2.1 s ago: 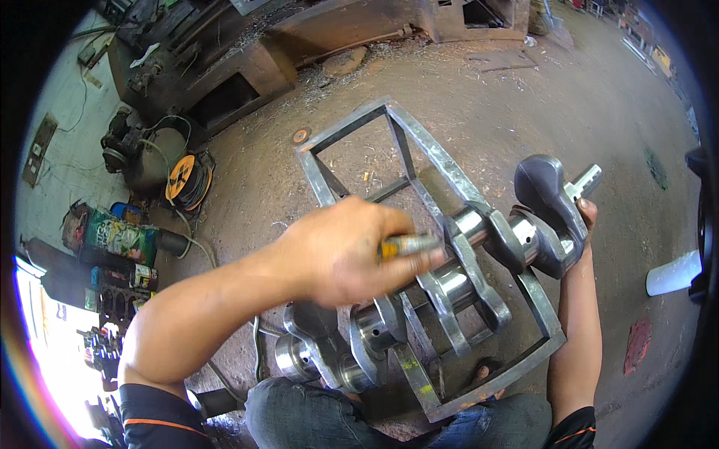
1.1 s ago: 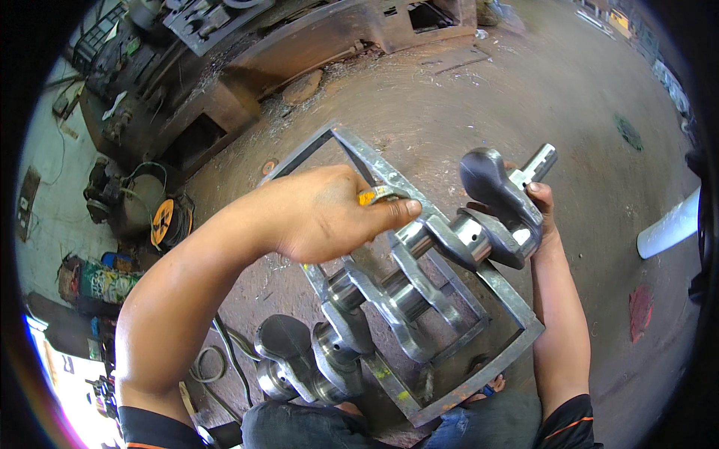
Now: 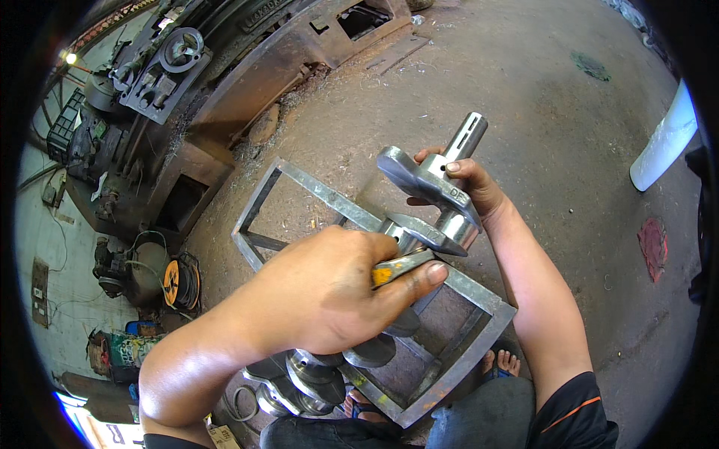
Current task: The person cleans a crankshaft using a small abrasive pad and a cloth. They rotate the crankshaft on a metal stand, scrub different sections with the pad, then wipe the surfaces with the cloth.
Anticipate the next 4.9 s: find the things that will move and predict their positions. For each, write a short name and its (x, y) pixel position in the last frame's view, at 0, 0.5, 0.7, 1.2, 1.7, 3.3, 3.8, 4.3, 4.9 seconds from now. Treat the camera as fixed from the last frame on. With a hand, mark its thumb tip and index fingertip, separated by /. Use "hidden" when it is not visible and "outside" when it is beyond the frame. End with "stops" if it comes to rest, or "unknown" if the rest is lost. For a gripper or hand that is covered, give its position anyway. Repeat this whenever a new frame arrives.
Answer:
steel crankshaft: (402, 241) (398, 279) (394, 283) (375, 282) (366, 259) (364, 266) (361, 256) (350, 256) (351, 256)
yellow and metal air blow gun: (398, 267) (395, 250) (411, 238) (429, 189) (401, 129) (435, 167) (383, 165) (336, 173) (327, 208)
left hand: (440, 273)/(373, 290) (445, 254)/(384, 280) (460, 246)/(397, 272) (474, 197)/(410, 234) (442, 151)/(359, 180) (471, 166)/(410, 203) (428, 168)/(358, 213) (384, 172)/(331, 220) (367, 217)/(305, 257)
right hand: (451, 166)/(415, 155) (447, 167)/(413, 156) (446, 167)/(413, 156) (444, 166)/(411, 155) (439, 167)/(406, 158) (447, 129)/(436, 142) (424, 135)/(414, 151) (413, 135)/(403, 144) (418, 128)/(410, 140)

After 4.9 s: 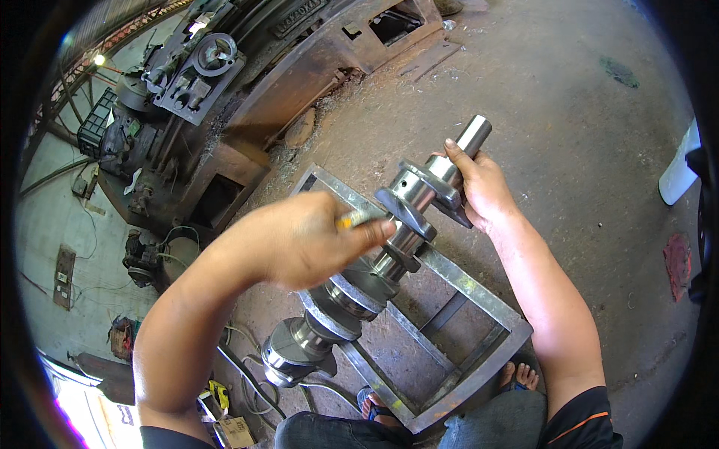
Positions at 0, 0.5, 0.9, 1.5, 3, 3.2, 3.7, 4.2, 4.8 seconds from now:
yellow and metal air blow gun: (357, 219) (332, 259) (347, 283) (309, 351) (296, 382) (285, 374) (272, 353) (278, 358) (296, 371)
left hand: (394, 230)/(334, 264) (376, 266)/(313, 295) (382, 295)/(317, 314) (331, 362)/(293, 346) (308, 388)/(283, 376) (300, 378)/(276, 372) (288, 357)/(273, 360) (294, 366)/(281, 361) (310, 378)/(294, 371)
right hand: (449, 141)/(441, 152) (454, 138)/(442, 149) (452, 138)/(441, 148) (454, 137)/(443, 146) (448, 129)/(459, 154) (447, 125)/(457, 151) (440, 127)/(452, 146) (440, 129)/(447, 142) (443, 129)/(452, 140)

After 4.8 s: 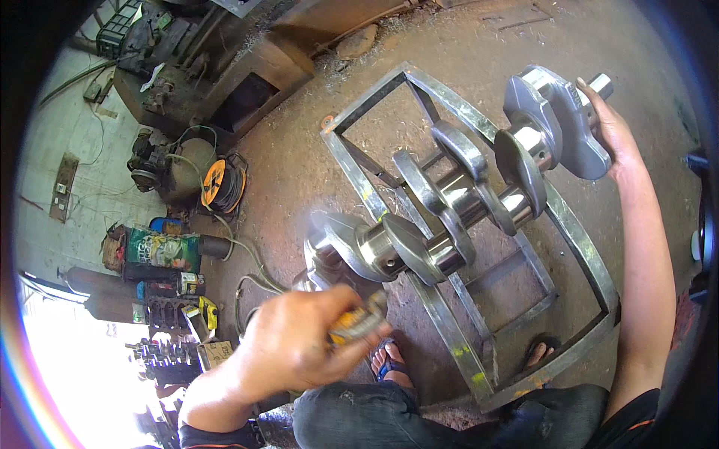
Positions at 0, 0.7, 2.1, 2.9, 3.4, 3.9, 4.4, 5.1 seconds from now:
steel crankshaft: (461, 196) (460, 198) (501, 175) (501, 157) (494, 158) (466, 166) (450, 174) (456, 186)
yellow and metal air blow gun: (357, 324) (293, 311) (317, 339) (301, 320) (313, 321) (279, 253) (280, 237) (294, 210)
left hand: (379, 337)/(351, 323) (319, 314)/(296, 317) (326, 346)/(309, 333) (315, 320)/(301, 316) (325, 325)/(309, 315) (298, 264)/(276, 276) (307, 243)/(268, 261) (318, 215)/(277, 243)
right hand: (580, 81)/(570, 96) (583, 79)/(571, 95) (571, 62)/(549, 77) (564, 60)/(545, 67) (568, 56)/(555, 58) (576, 55)/(561, 57) (562, 55)/(542, 64) (563, 58)/(559, 71)

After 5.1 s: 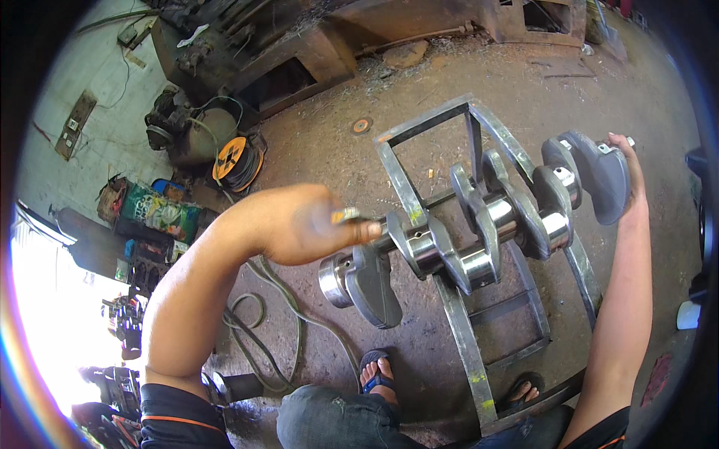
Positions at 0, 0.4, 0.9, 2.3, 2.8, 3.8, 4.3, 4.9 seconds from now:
steel crankshaft: (489, 222) (489, 225) (497, 242) (493, 238) (491, 233) (489, 241) (492, 239) (508, 237)
yellow and metal air blow gun: (348, 216) (347, 215) (315, 243) (378, 333) (370, 262) (382, 254) (416, 267) (485, 338)
left hand: (378, 228)/(318, 244) (370, 229)/(326, 246) (355, 255)/(318, 268) (387, 347)/(343, 335) (413, 290)/(362, 286) (425, 279)/(365, 291) (462, 289)/(397, 295) (522, 348)/(474, 334)
right hand: (612, 131)/(605, 141) (612, 128)/(613, 142) (631, 131)/(626, 149) (624, 139)/(627, 151) (629, 133)/(621, 150) (636, 153)/(634, 165) (635, 151)/(632, 160) (636, 149)/(630, 157)

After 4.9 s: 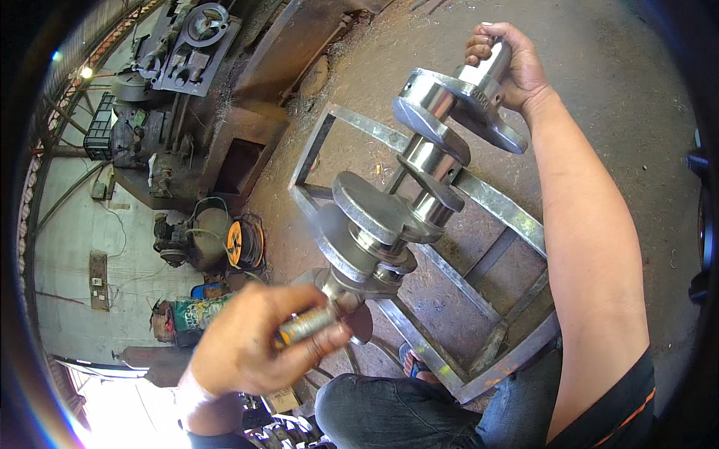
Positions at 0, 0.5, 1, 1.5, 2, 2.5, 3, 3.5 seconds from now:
steel crankshaft: (404, 208) (405, 208) (402, 211) (394, 210) (395, 209) (396, 208) (387, 207) (389, 203)
yellow and metal air blow gun: (309, 323) (345, 265) (399, 160) (387, 69) (497, 65) (452, 100) (431, 58) (440, 26)
left hand: (350, 325)/(322, 320) (397, 282)/(348, 276) (443, 167)/(375, 203) (444, 76)/(368, 134) (534, 93)/(443, 122) (497, 125)/(425, 155) (471, 64)/(416, 112) (488, 33)/(427, 79)
right hand: (485, 22)/(488, 35) (480, 26)/(479, 40) (477, 27)/(478, 40) (476, 28)/(475, 41) (484, 30)/(466, 48) (466, 23)/(460, 51) (456, 26)/(447, 48) (503, 12)/(460, 35)

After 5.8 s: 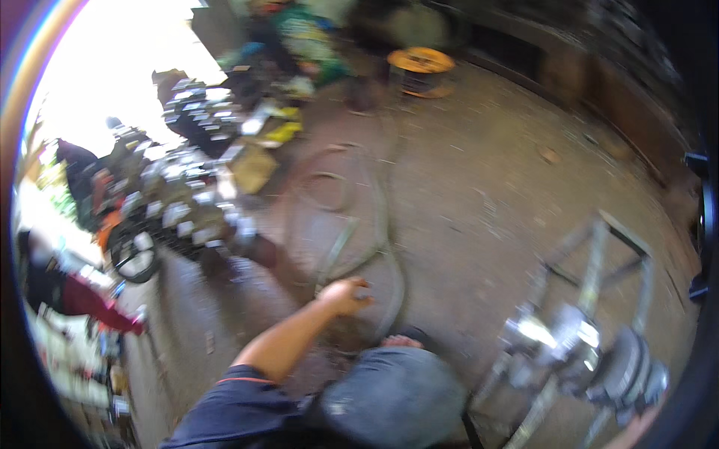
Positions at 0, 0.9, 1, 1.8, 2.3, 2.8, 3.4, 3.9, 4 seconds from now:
steel crankshaft: (579, 350) (602, 370) (603, 372) (601, 364) (597, 360) (605, 361) (605, 361) (609, 369) (582, 349)
pink and beige cloth rag: hidden hidden hidden hidden hidden (556, 410) (493, 267) (524, 335) (522, 327)
left hand: (372, 305)/(365, 287) (486, 337)/(519, 279) (486, 333)/(521, 279) (484, 362)/(526, 310) (486, 365)/(532, 314) (490, 370)/(535, 286) (455, 210)/(504, 206) (489, 361)/(540, 311) (496, 346)/(534, 303)

